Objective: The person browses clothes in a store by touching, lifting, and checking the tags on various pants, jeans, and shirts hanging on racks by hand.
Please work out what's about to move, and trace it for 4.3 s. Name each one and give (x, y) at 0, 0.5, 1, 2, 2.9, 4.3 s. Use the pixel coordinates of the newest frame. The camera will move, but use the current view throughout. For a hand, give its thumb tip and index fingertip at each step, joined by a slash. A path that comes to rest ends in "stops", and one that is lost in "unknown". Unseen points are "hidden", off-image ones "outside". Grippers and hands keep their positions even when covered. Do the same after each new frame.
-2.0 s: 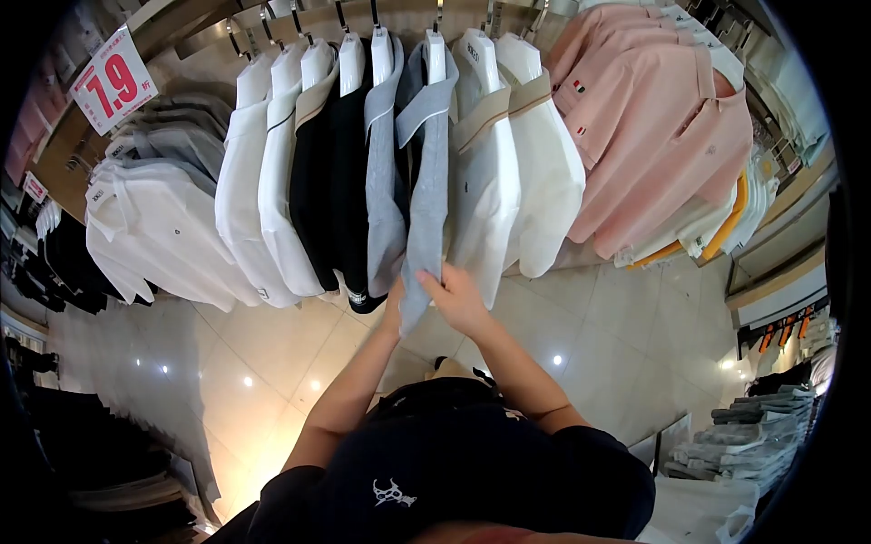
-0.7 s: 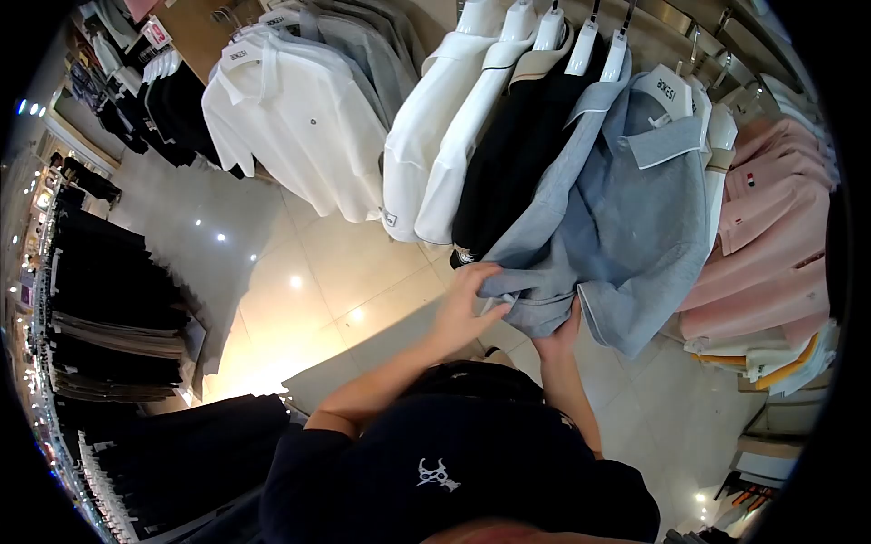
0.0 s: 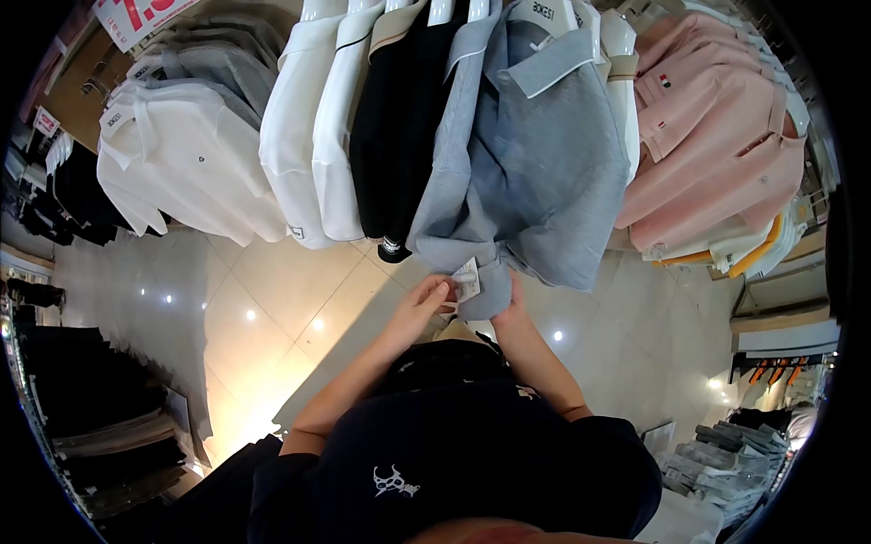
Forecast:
left hand: (450, 297)/(450, 277) (443, 295)/(450, 280) (379, 301)/(393, 294) (296, 365)/(299, 366) (256, 428)/(260, 430) (220, 499)/(216, 492)
right hand: (496, 255)/(479, 248) (508, 260)/(485, 252) (435, 273)/(426, 276) (358, 264)/(365, 268) (211, 350)/(215, 347) (162, 425)/(162, 423)

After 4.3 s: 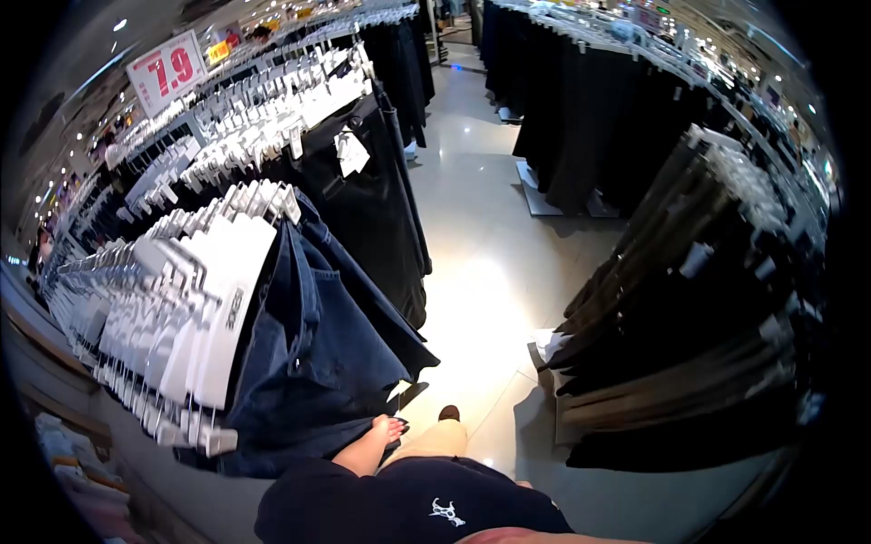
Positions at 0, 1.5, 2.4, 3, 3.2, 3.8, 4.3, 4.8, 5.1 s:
dark blue jeans: hidden (344, 190) (344, 249) (360, 179) (376, 176) (380, 180) (345, 207) (353, 203) (353, 203)
left hand: (386, 412)/(397, 417) (407, 186)/(394, 200) (376, 197)/(382, 211) (412, 90)/(395, 88) (401, 86)/(396, 86) (399, 87)/(395, 92) (409, 133)/(402, 137) (451, 159)/(450, 166) (442, 158)/(440, 163)
right hand: (512, 480)/(511, 484) (552, 259)/(552, 262) (456, 148)/(454, 151) (423, 107)/(422, 111) (421, 94)/(417, 96) (408, 95)/(408, 95) (430, 120)/(428, 123) (517, 172)/(519, 176) (516, 158)/(520, 164)

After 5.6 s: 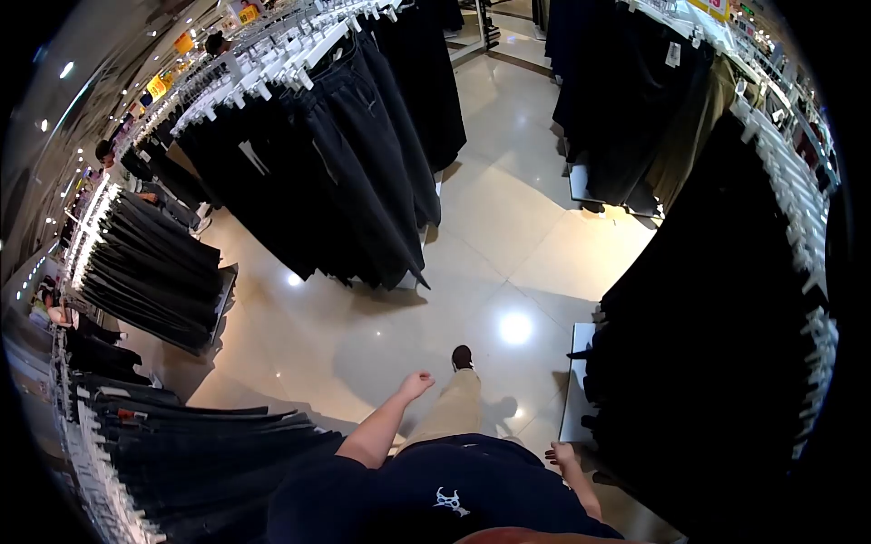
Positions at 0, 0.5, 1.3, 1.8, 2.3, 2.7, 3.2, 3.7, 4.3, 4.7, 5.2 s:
dark gray drawstring pants: (365, 163) (358, 148) (348, 165) (365, 137) (388, 133) (387, 136) (385, 141) (385, 149) (396, 147) (425, 141) (441, 131)
dark gray elastic-waist pants: hidden hidden hidden (334, 54) (334, 54) (334, 54) (334, 54) (334, 54) (334, 54) (335, 57) (357, 61)
left hand: (433, 379)/(428, 374) (375, 182)/(356, 185) (391, 195)/(400, 204) (461, 146)/(456, 146) (375, 121)/(338, 133) (378, 125)/(382, 128) (368, 124)/(376, 126) (378, 123)/(379, 122) (354, 152)/(345, 156) (362, 146)/(356, 149) (426, 94)/(417, 96)
right hand: (549, 443)/(546, 448) (545, 319)/(543, 324) (539, 196)/(538, 197) (400, 106)/(388, 94) (408, 64)/(404, 70) (404, 66)/(402, 71) (400, 74)/(399, 81) (396, 78)/(394, 83) (405, 70)/(399, 73) (420, 68)/(413, 72) (426, 93)/(415, 101)

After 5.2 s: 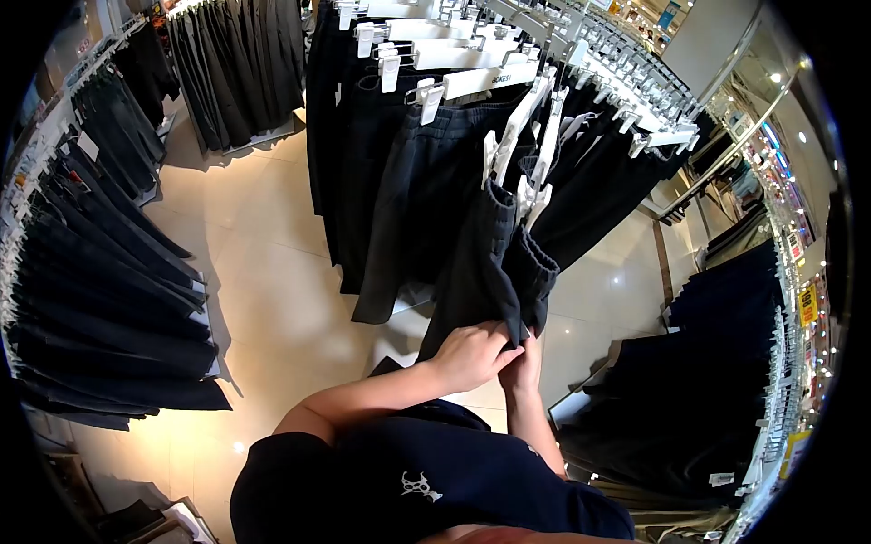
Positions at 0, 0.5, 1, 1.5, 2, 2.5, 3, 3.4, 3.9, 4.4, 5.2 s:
dark gray drawstring pants: (533, 279) (475, 269) (421, 210) (460, 247) (460, 247) hidden hidden hidden hidden hidden hidden
dark gray elastic-waist pants: (479, 272) (505, 236) hidden hidden hidden hidden hidden hidden hidden hidden hidden
left hand: (516, 350)/(510, 332) (483, 326)/(485, 313) (416, 350)/(415, 354) (496, 370)/(494, 372) (480, 428)/(477, 423) (520, 474)/(518, 469) (593, 463)/(590, 460) (595, 487)/(593, 483) (592, 540)/(591, 536) outside unknown
right hand: (530, 326)/(516, 305) (477, 341)/(493, 306) (459, 398)/(472, 376) (526, 488)/(534, 497) outside outside outside outside outside outside outside

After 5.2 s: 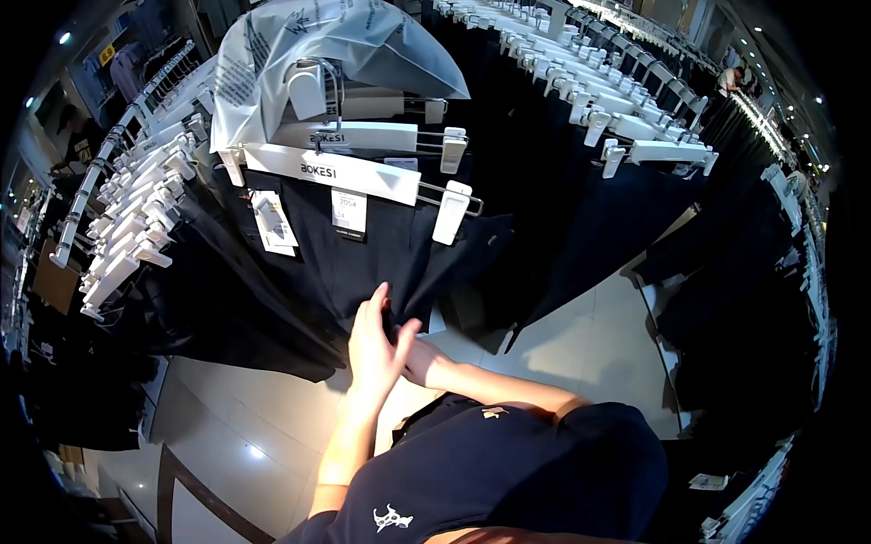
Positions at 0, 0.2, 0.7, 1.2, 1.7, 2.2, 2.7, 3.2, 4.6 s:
dark navy trousers with white tags: (361, 272) (361, 269) (368, 277) (382, 274) (382, 266) (383, 255) (370, 248) (368, 248) hidden
left hand: (404, 323)/(382, 294) (370, 308)/(373, 304) (368, 304)/(376, 304) (408, 308)/(392, 282) (465, 284)/(450, 284) (438, 274)/(415, 249) (391, 359)/(372, 349) (374, 462)/(373, 468) (181, 329)/(186, 325)
right hand: (393, 359)/(386, 337) (419, 326)/(420, 292) (490, 280)/(522, 238) (526, 268)/(477, 264) (479, 281)/(467, 279) (454, 275)/(456, 246) (403, 292)/(405, 273) (353, 327)/(360, 342) (244, 314)/(244, 321)

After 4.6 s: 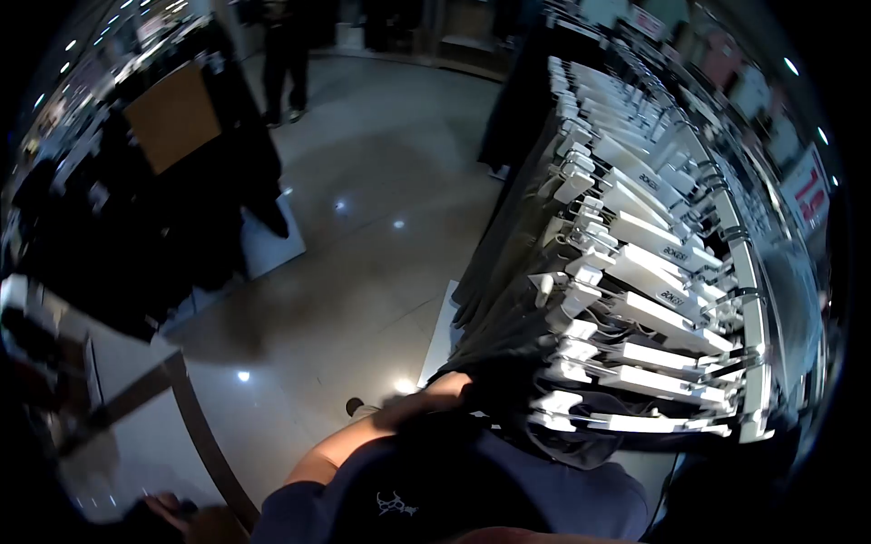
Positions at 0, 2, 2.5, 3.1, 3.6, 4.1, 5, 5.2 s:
black trousers with white tag: hidden (644, 211) (644, 211) (644, 211) (658, 205) (662, 224) (663, 217) (661, 214)
left hand: (477, 397)/(476, 387) (385, 162)/(383, 163) (475, 148)/(473, 150) (538, 145)/(537, 147) (583, 170)/(580, 170) (666, 167)/(670, 171) (648, 153)/(670, 173) (648, 160)/(663, 169)
right hand: (495, 371)/(483, 374) (458, 204)/(460, 212) (533, 187)/(530, 192) (647, 162)/(646, 169) (661, 154)/(662, 162) (664, 175)/(663, 185) (650, 154)/(659, 158) (648, 146)/(659, 152)

